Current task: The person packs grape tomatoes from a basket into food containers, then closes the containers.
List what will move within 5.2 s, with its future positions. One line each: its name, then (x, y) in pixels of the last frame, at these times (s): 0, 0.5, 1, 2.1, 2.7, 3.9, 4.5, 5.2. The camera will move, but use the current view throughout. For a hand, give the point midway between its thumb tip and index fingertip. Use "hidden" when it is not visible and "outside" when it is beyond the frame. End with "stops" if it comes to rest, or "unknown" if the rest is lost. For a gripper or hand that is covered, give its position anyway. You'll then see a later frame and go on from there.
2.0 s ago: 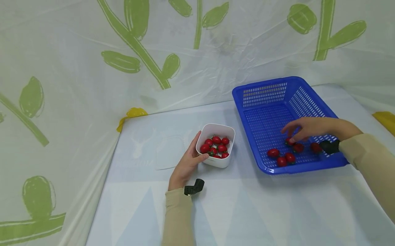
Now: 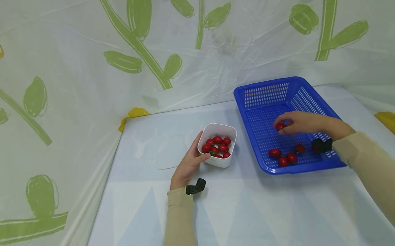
red grape tomato: (280, 126) (265, 123) (253, 121) (220, 142) (220, 147) (221, 149) (220, 152) (220, 152)
right hand: (276, 131) (262, 124) (250, 122) (218, 144) (215, 149) (217, 147) (219, 148) (247, 150)

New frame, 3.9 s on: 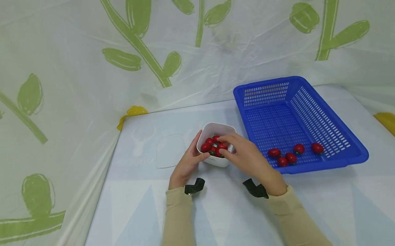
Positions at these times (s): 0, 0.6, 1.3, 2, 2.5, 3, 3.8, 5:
red grape tomato: (273, 153) (273, 153) (273, 153) (273, 153) (273, 153) (273, 152) (271, 147) (266, 124)
right hand: (218, 147) (221, 148) (248, 150) (267, 146) (272, 149) (272, 154) (269, 150) (262, 125)

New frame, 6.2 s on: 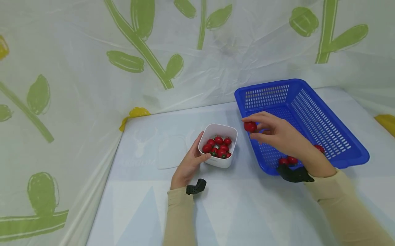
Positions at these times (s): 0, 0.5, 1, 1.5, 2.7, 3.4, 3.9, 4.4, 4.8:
red grape tomato: (250, 126) (243, 130) (237, 131) (229, 140) (229, 144) stops
right hand: (246, 128) (239, 130) (233, 130) (226, 140) (224, 144) (225, 148) (240, 140) (256, 151) (272, 152)

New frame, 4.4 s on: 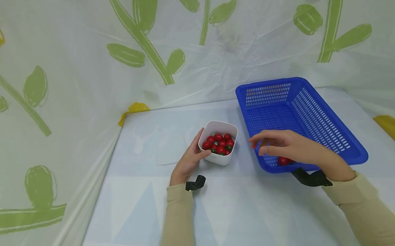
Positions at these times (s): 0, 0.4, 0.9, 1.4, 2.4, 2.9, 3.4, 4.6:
red grape tomato: (299, 148) (299, 148) (299, 148) (299, 148) (295, 144) (292, 145) (285, 142) (271, 125)
right hand: (255, 148) (271, 150) (291, 151) (300, 149) (292, 150) (289, 149) (282, 145) (267, 127)

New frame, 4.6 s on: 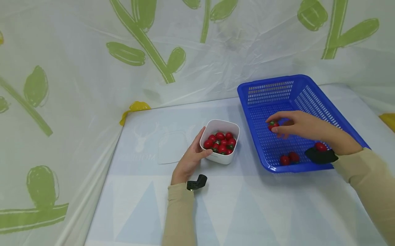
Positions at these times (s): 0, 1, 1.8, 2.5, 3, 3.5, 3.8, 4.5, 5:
red grape tomato: (273, 126) (256, 128) (236, 127) (224, 133) (220, 136) (215, 132) stops
right hand: (269, 127) (253, 128) (233, 126) (221, 133) (218, 135) (219, 135) (218, 135) (225, 135) (236, 131)

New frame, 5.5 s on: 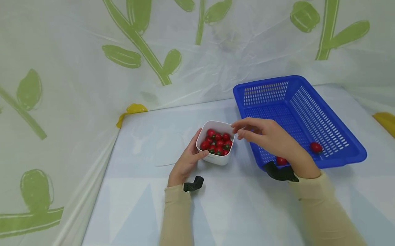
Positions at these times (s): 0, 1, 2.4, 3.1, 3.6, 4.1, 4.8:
red grape tomato: (281, 161) (281, 161) (276, 159) (272, 158) (271, 154) (269, 140) (254, 131)
right hand: (235, 131) (263, 151) (272, 161) (267, 158) (266, 155) (265, 143) (251, 132)

